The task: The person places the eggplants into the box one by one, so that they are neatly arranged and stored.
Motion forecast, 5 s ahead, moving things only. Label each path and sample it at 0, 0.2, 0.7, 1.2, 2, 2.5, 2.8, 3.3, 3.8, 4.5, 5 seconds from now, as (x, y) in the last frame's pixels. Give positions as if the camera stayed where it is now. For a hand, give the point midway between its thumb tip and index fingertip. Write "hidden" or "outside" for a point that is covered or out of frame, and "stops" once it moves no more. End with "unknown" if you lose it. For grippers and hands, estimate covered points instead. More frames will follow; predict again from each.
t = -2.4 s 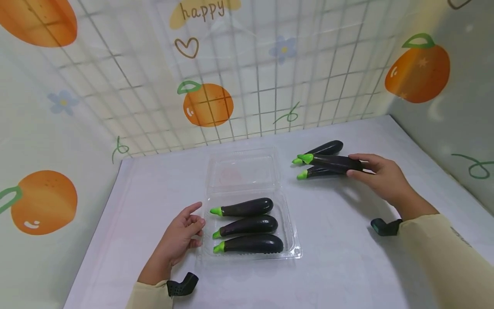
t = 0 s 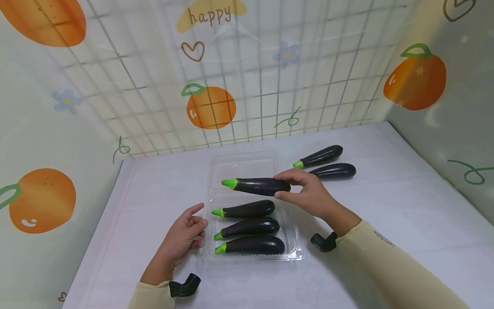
dark purple eggplant with green stem: (258, 186) (257, 187) (253, 190) (251, 195) (251, 199) stops
right hand: (289, 185) (287, 186) (284, 190) (281, 193) (277, 196) (277, 197) (279, 193) (291, 182) (311, 175) (344, 164) (345, 169)

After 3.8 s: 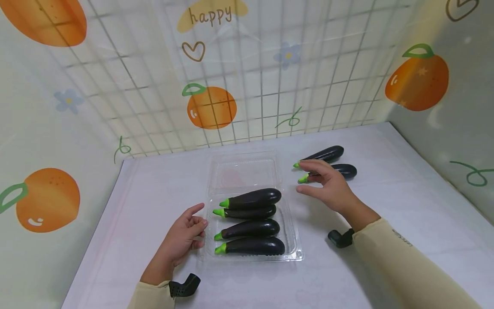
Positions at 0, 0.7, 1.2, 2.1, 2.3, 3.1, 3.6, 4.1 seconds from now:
dark purple eggplant with green stem: (340, 172) (340, 172) (340, 172) (331, 172) (331, 173) (331, 172) (329, 167) (318, 166)
right hand: (311, 175) (345, 165) (346, 169) (344, 170) (344, 171) (344, 171) (346, 166) (334, 164)

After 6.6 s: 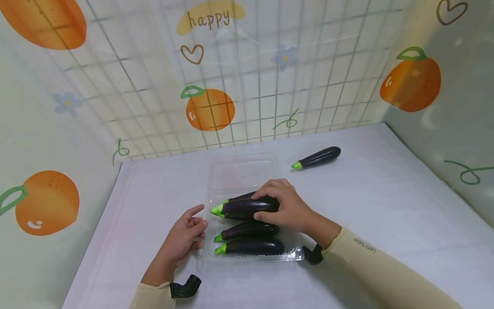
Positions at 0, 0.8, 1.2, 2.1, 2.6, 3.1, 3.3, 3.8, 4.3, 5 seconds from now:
dark purple eggplant with green stem: (317, 158) (317, 158) (317, 158) (317, 158) (317, 158) (316, 157) (316, 156) (316, 156) (318, 155) (293, 166)
right hand: (268, 206) (268, 210) (270, 201) (330, 153) (334, 155) (331, 156) (331, 156) (332, 157) (334, 157) (313, 167)

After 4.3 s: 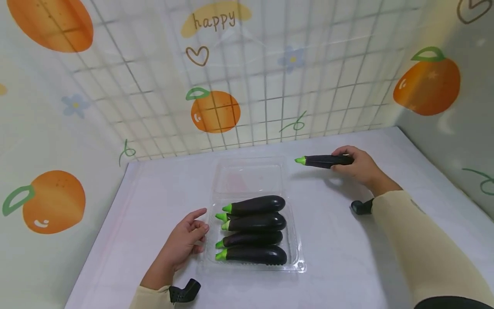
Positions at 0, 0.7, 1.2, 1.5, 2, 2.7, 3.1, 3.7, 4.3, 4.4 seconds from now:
dark purple eggplant with green stem: (325, 161) (299, 173) (294, 172) (283, 179) (269, 192) (255, 220) (248, 237) (250, 244) stops
right hand: (343, 161) (320, 173) (315, 173) (306, 179) (293, 193) (280, 218) (272, 236) (273, 244) stops

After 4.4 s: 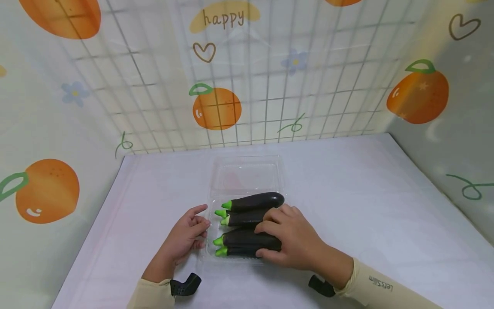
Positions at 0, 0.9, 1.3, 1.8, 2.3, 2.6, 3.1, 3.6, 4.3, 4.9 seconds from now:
dark purple eggplant with green stem: (249, 239) (256, 231) stops
left hand: (226, 211) (226, 211) (226, 212) (226, 209) (227, 193) (231, 190) (232, 189) (229, 188) (225, 198) (226, 206)
right hand: (271, 239) (295, 187) (300, 180) (300, 179) (300, 183) (303, 183) (301, 188) (301, 186) (303, 194) (304, 199)

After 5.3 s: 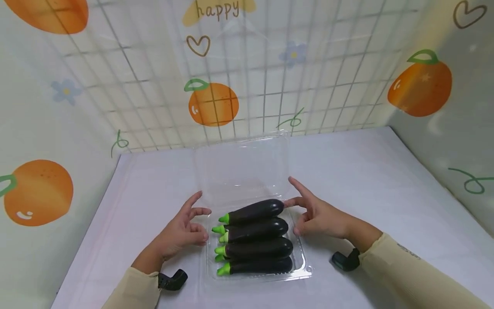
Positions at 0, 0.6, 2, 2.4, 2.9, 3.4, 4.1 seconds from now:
clear plastic clamshell box: (251, 213) (249, 219) (253, 226) (252, 224) (250, 211) (247, 202) (248, 203)
left hand: (223, 209) (223, 206) (223, 228) (221, 231) (223, 219) (222, 211) (223, 213)
right hand: (304, 200) (302, 200) (313, 217) (311, 223) (307, 214) (303, 204) (303, 205)

